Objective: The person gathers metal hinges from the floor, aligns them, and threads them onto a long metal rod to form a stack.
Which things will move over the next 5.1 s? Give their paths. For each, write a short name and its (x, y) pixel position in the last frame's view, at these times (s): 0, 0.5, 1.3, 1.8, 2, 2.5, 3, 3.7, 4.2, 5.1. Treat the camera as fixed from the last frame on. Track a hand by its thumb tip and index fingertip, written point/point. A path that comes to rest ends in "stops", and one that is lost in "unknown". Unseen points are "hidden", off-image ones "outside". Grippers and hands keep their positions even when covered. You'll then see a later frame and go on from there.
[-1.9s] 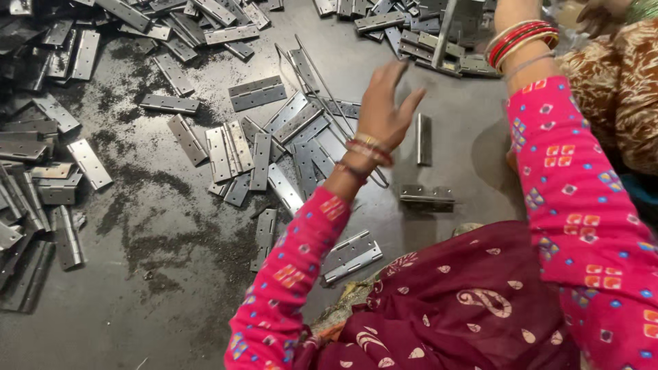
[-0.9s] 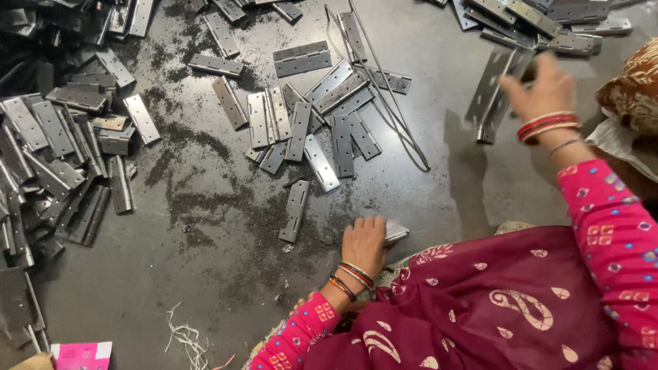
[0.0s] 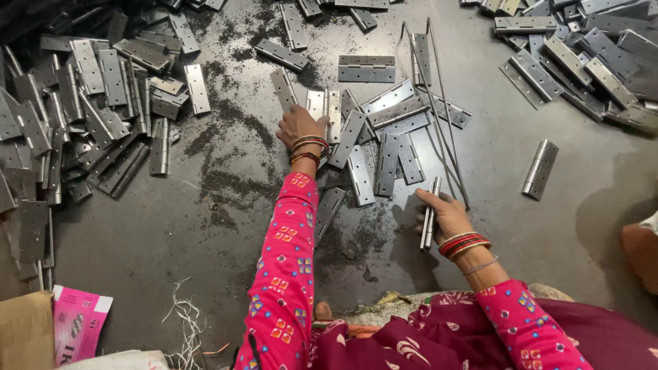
bunch of steel hinges: (430, 214) (422, 202) (423, 205) (420, 207) (418, 205) (415, 204) (428, 199) (427, 199) (418, 199) (412, 200)
folded grey steel hinge: (347, 139) (347, 139) (347, 139) (347, 139) (347, 139) (375, 145) hidden hidden hidden hidden
dark folded steel hinge: (387, 164) (387, 164) (387, 164) (387, 164) (387, 164) (387, 164) (397, 158) (370, 164) hidden hidden
bright steel hinge: (324, 113) (324, 113) (340, 124) (329, 124) (331, 114) hidden hidden hidden hidden hidden
pair of folded steel hinges: (319, 149) (319, 149) (319, 149) (319, 149) (319, 149) (319, 149) (319, 149) (319, 149) (327, 133) (339, 152)
left hand: (330, 120)/(297, 112) (390, 162)/(373, 154) (338, 148)/(324, 133) (342, 143)/(320, 132) (348, 136)/(327, 129) (389, 166)/(368, 154) (396, 175)/(389, 159) (368, 177)/(364, 161) (332, 159)/(309, 134) (344, 172)/(319, 151)
right hand: (421, 192)/(423, 197) (429, 180)/(420, 181) (419, 184)/(417, 190) (415, 186)/(416, 191) (414, 186)/(415, 192) (424, 180)/(414, 183) (427, 183)/(427, 183) (433, 175)/(426, 178) (410, 197)/(406, 195) (408, 198)/(406, 195)

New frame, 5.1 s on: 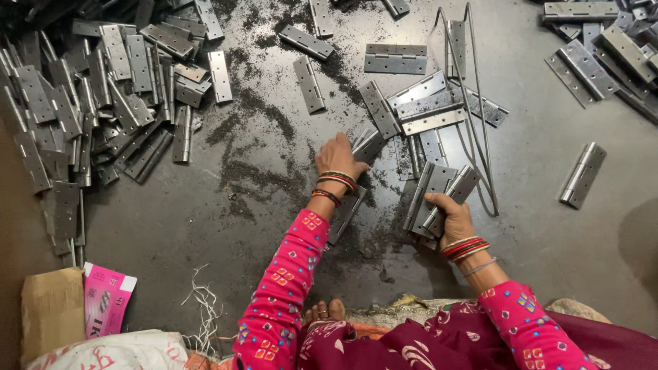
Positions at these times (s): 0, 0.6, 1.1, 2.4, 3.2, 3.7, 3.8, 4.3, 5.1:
bunch of steel hinges: (438, 201) (436, 205) (430, 212) (432, 203) (438, 199) (485, 183) (481, 187) (461, 190) (445, 194)
pair of folded steel hinges: (362, 146) (324, 113) (303, 103) (351, 211) (317, 225) (390, 247) (344, 211) (270, 192) (278, 188)
left hand: (366, 166)/(342, 143) (313, 111)/(320, 103) (296, 115)/(286, 92) (355, 232)/(335, 201) (330, 243)/(312, 221) (377, 252)/(378, 241) (347, 228)/(330, 202) (291, 203)/(249, 191) (296, 192)/(263, 180)
right hand: (432, 197)/(430, 193) (430, 200)/(425, 200) (427, 207)/(423, 207) (427, 197)/(426, 195) (435, 191)/(436, 188) (484, 173)/(485, 170) (478, 176)/(480, 173) (455, 181)/(458, 178) (438, 188)/(440, 186)

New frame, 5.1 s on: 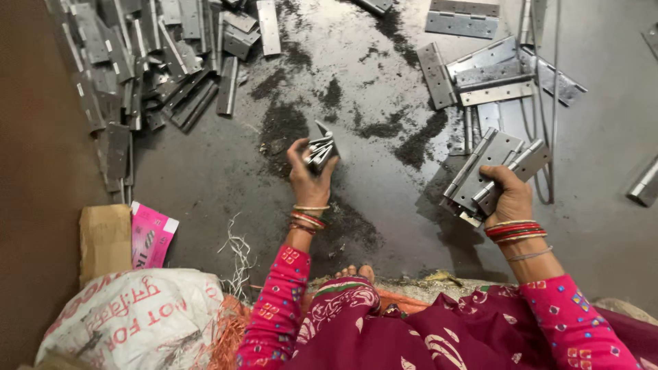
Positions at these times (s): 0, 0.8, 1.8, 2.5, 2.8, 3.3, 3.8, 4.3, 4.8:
bunch of steel hinges: (493, 175) (465, 186) (458, 190) (453, 193) (447, 196) (443, 199) stops
pair of folded steel hinges: (320, 151) (361, 170) (331, 144) (337, 152) (336, 150) stops
open steel hinge: hidden (382, 160) (369, 177) stops
left hand: (335, 157)/(303, 141) (368, 184)/(360, 165) (335, 147)/(332, 132) (341, 170)/(323, 148) (338, 171)/(320, 150) (337, 167)/(317, 146) (337, 161)/(323, 142) (331, 156)/(320, 144) (332, 165)/(316, 144)
right hand: (487, 168)/(489, 166) (452, 182)/(454, 176) (445, 186)/(446, 177) (440, 188)/(441, 180) (436, 188)/(437, 183) (431, 193)/(433, 187) stops

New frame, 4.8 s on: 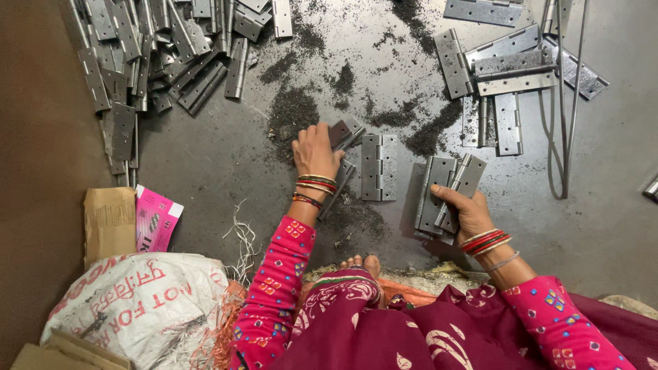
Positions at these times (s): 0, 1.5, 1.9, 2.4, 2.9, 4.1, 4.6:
bunch of steel hinges: (448, 195) (458, 203) (451, 201) (451, 198) (450, 204) (497, 184) (546, 174)
folded grey steel hinge: (337, 187) (341, 173) (333, 173) (330, 167) (419, 196) (352, 169) (416, 187)
left hand: (340, 154)/(325, 132) (341, 192)/(326, 179) (337, 177)/(328, 176) (325, 160)/(323, 160) (422, 198)/(417, 189) (352, 165)/(358, 167) (415, 204)/(411, 186)
right hand: (437, 190)/(440, 184) (463, 201)/(454, 190) (455, 197)/(448, 189) (457, 193)/(448, 185) (455, 195)/(439, 188) (518, 177)/(500, 158) (577, 171)/(565, 145)

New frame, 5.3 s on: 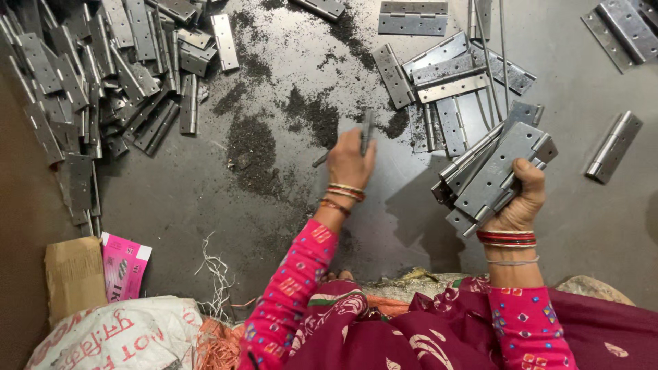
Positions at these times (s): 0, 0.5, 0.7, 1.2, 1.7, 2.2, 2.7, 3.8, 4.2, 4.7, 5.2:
bunch of steel hinges: (496, 170) (487, 169) (472, 171) (471, 170) (462, 173) (448, 176) (390, 208) (371, 186) (384, 205) (371, 179) (328, 197)
folded grey steel hinge: (366, 132) (219, 171) (259, 161) (222, 172) (304, 201) (308, 254) (365, 204) hidden hidden hidden hidden
left hand: (371, 141)/(362, 134) (223, 163)/(211, 168) (270, 161)/(260, 166) (231, 169)/(217, 174) (308, 212)/(300, 204) (303, 263)/(297, 255) (364, 206)/(355, 191) (353, 206)/(354, 172) (363, 222)/(348, 175) (357, 194)/(358, 164) (333, 216)/(319, 164)
right hand: (522, 163)/(510, 140) (513, 160)/(501, 139) (491, 162)/(480, 138) (490, 161)/(480, 138) (479, 163)/(469, 148) (458, 169)/(448, 153) (397, 200)/(388, 189) (358, 210)/(369, 165) (365, 233)/(390, 172) (360, 200)/(374, 157) (332, 235)/(332, 169)

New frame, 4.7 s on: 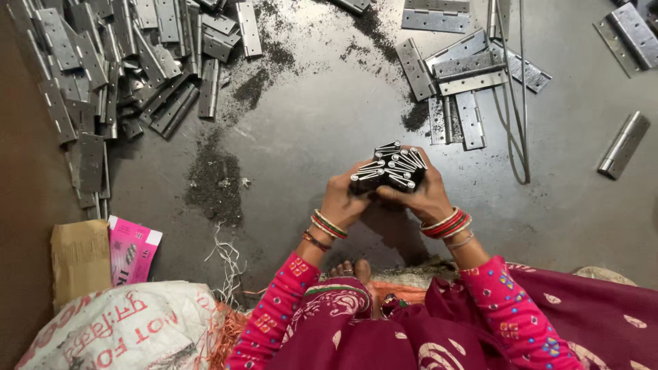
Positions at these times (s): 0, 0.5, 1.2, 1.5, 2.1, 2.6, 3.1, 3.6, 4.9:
bunch of steel hinges: (389, 171) (345, 188) (353, 180) (345, 201) (345, 186) (334, 209) (339, 202) (336, 205) outside
left hand: (374, 186)/(376, 156) (348, 207)/(339, 154) (350, 203)/(336, 167) (347, 223)/(325, 160) (345, 200)/(333, 172) (336, 228)/(314, 178) (333, 213)/(329, 180) (329, 225)/(320, 171) (386, 222)/(384, 194)
right hand: (379, 190)/(393, 149) (347, 225)/(350, 160) (364, 196)/(361, 167) (350, 236)/(341, 170) (341, 210)/(349, 172) (339, 245)/(334, 179) (331, 228)/(337, 181) (335, 230)/(331, 179) outside

